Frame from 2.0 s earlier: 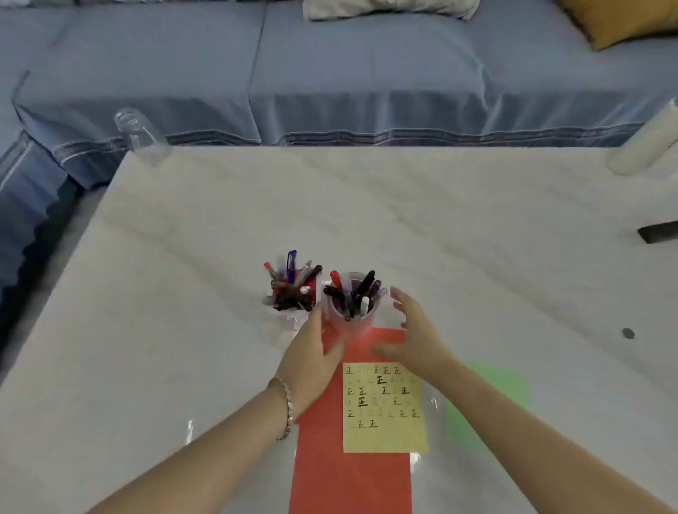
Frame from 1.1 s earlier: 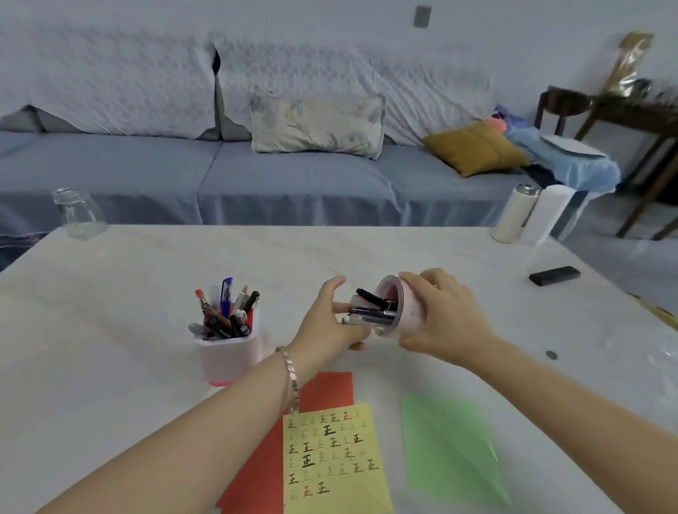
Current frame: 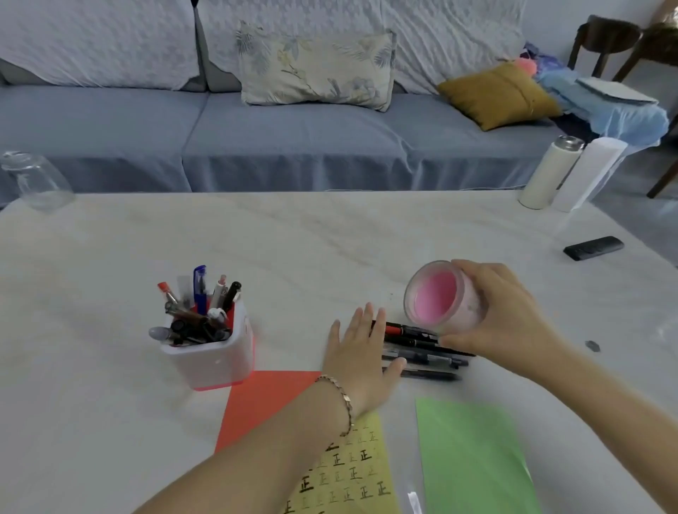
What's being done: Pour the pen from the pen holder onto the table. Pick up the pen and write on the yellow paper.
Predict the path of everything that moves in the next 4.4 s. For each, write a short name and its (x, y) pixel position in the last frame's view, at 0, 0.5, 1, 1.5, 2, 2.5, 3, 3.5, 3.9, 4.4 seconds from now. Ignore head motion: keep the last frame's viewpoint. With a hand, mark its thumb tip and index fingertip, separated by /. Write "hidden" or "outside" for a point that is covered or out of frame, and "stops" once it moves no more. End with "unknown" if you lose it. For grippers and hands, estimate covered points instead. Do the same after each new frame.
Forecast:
round pink pen holder: (445, 298) (290, 309) (295, 316) stops
square white and red pen holder: (212, 349) (212, 349) (208, 355) (359, 415) (460, 343) (544, 322) (493, 337) (347, 374) (190, 338) (215, 324)
large bunch of assorted pens: (197, 312) (197, 312) (184, 316) (279, 371) (403, 350) (438, 350) (424, 373) stops
dark multicolor click pen: hidden (354, 414) (354, 414) hidden hidden hidden hidden hidden hidden (396, 404)
left hand: (398, 350)/(381, 301) (210, 346)/(132, 290) (219, 347)/(154, 273) (346, 442)/(282, 297) (429, 374)/(397, 305) (407, 404)/(395, 341) (437, 390)/(408, 319) (378, 456)/(336, 333) (240, 376)/(186, 308) (218, 344)/(157, 295)
right hand: (438, 340)/(440, 260) (272, 339)/(301, 272) (284, 349)/(311, 267) (314, 475)/(326, 312) (444, 395)/(426, 323) (550, 372)/(492, 308) (482, 390)/(490, 287) (333, 470)/(362, 316) (341, 434)/(331, 385) (417, 433)/(414, 412)

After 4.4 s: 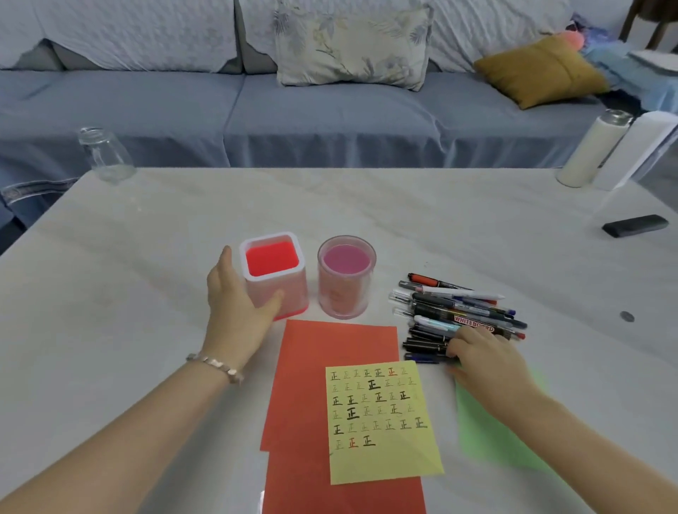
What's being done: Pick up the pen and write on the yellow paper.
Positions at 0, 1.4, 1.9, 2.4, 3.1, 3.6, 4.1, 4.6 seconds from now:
dark multicolor click pen: (432, 358) (407, 381) (473, 358) (463, 404) (455, 416) (450, 416) stops
left hand: (281, 290)/(230, 246) (377, 346)/(393, 319) (374, 454)/(365, 398) (361, 450)/(350, 398) (362, 450)/(349, 394) stops
right hand: (453, 381)/(451, 362) (359, 327)/(361, 383) (452, 312)/(452, 348) (388, 368)/(396, 384) (383, 399)/(394, 430) (379, 401)/(389, 432) stops

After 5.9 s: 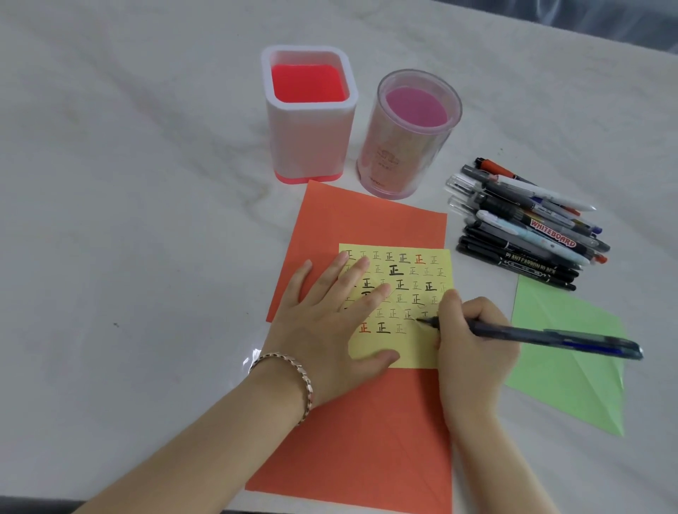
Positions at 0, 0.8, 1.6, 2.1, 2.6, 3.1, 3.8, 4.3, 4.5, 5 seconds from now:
dark multicolor click pen: (530, 336) (527, 298) (530, 320) (479, 308) (267, 221) (274, 240) stops
light blue pen: (532, 236) (532, 236) (532, 236) (532, 236) (500, 229) (441, 259) (505, 265) (539, 279) (538, 291) (544, 316)
clear pen cap: hidden hidden hidden hidden hidden hidden hidden (379, 280) (344, 274) (288, 263)
left hand: (396, 351)/(384, 287) (397, 353)/(388, 288) (395, 354)/(383, 295) (438, 309)/(445, 254) (239, 241)/(249, 232) (459, 278)/(439, 209) (470, 280)/(463, 290) (412, 282)/(392, 269) (305, 283)/(309, 271) (408, 353)/(402, 300)
right hand: (444, 288)/(449, 327) (491, 252)/(454, 222) (494, 233)/(470, 268) (425, 311)/(426, 311) (500, 233)/(507, 216) (443, 267)/(429, 238) (432, 232)/(461, 270) (485, 243)/(529, 282) (504, 255)/(525, 286) (505, 277)/(492, 289)

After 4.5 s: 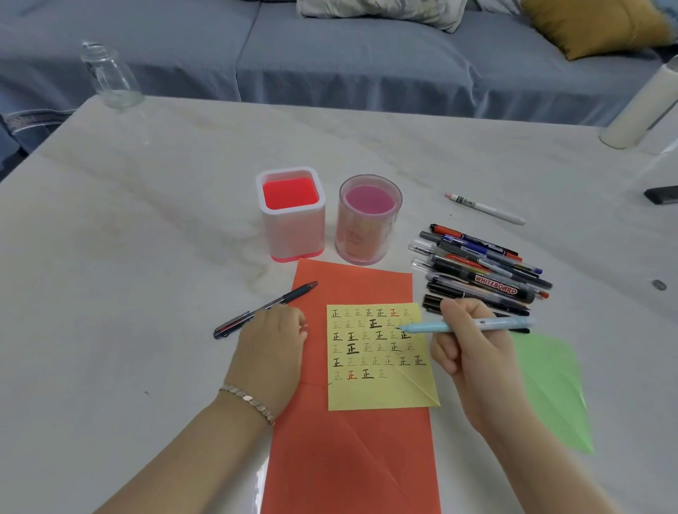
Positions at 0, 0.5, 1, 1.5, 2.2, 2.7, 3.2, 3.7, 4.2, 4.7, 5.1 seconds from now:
light blue pen: (466, 325) (479, 345) (448, 369) (440, 369) (445, 369) (459, 366) (440, 378) (482, 377) (424, 348) (427, 324) (410, 338)
clear pen cap: (325, 328) (284, 326) (284, 326) (284, 326) (284, 326) (284, 326) (284, 326) (284, 326) (291, 325) (329, 333) (355, 345)
left hand: (299, 341)/(302, 330) (389, 393)/(381, 347) (394, 394)/(384, 346) (394, 394)/(384, 344) (397, 393)/(384, 343) (395, 395)/(390, 323) (393, 398)/(376, 343) (391, 399)/(382, 327) (283, 343)/(281, 329) (348, 339)/(343, 327) (377, 347)/(377, 343)
right hand: (440, 301)/(456, 323) (448, 318)/(440, 329) (418, 348)/(431, 374) (405, 348)/(419, 373) (412, 352)/(426, 376) (420, 332)/(434, 362) (404, 376)/(415, 387) (444, 364)/(451, 376) (392, 332)/(392, 340) (434, 283)/(395, 321) (403, 300)/(413, 339)

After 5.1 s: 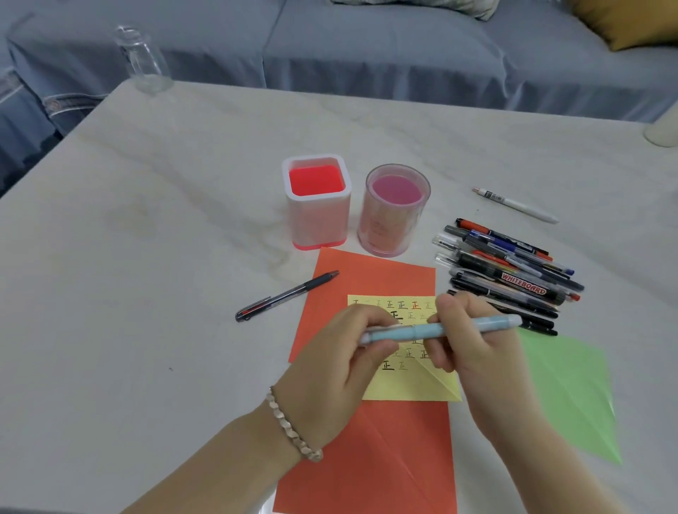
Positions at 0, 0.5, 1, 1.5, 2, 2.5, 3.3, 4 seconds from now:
light blue pen: (442, 330) (316, 282) outside hidden hidden hidden hidden hidden
black marker pen: (519, 320) (519, 320) (519, 320) (519, 320) (519, 320) (484, 308) (489, 286) (490, 304)
left hand: (403, 338)/(403, 334) (264, 288)/(268, 311) outside outside (196, 324)/(209, 318) (363, 304)/(368, 297) (469, 290)/(457, 273) (452, 327)/(448, 326)
right hand: (430, 293)/(440, 333) (292, 252)/(302, 292) outside outside (255, 332)/(256, 348) (486, 304)/(479, 296) (478, 271)/(470, 265) (452, 268)/(485, 307)

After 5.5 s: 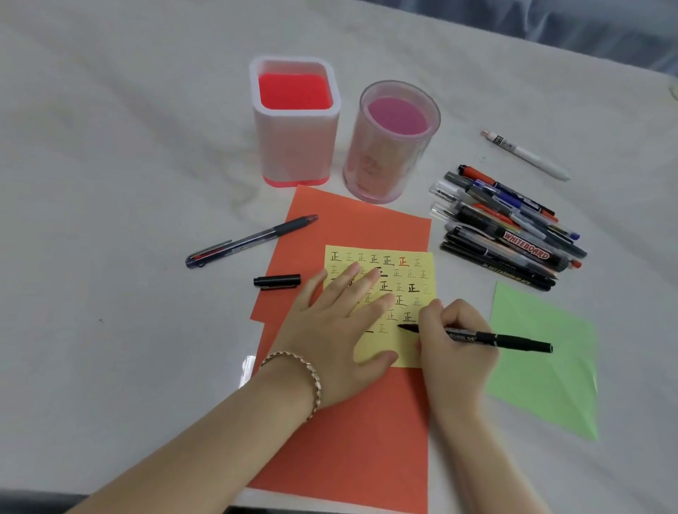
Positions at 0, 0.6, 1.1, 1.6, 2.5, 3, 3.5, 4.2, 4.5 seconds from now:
black marker pen: (477, 337) (480, 338) (478, 337) (476, 335) (508, 339) (520, 339) (519, 330) (608, 344) (544, 316)
black marker cap: (276, 281) (276, 281) (276, 281) (276, 281) (276, 281) (280, 279) (329, 292) (445, 330) (419, 308)
left hand: (395, 351)/(391, 300) (394, 351)/(389, 300) (394, 349)/(390, 298) (395, 351)/(391, 298) (393, 344)/(392, 284) (276, 294)/(275, 284) (347, 301)/(351, 292) (449, 331)/(424, 334) (458, 303)/(429, 313)
right hand: (429, 304)/(435, 333) (432, 303)/(443, 340) (428, 309)/(442, 342) (425, 310)/(436, 337) (454, 294)/(454, 328) (445, 289)/(461, 332) (517, 267)/(415, 293) (510, 271)/(483, 330) (483, 265)/(471, 311)

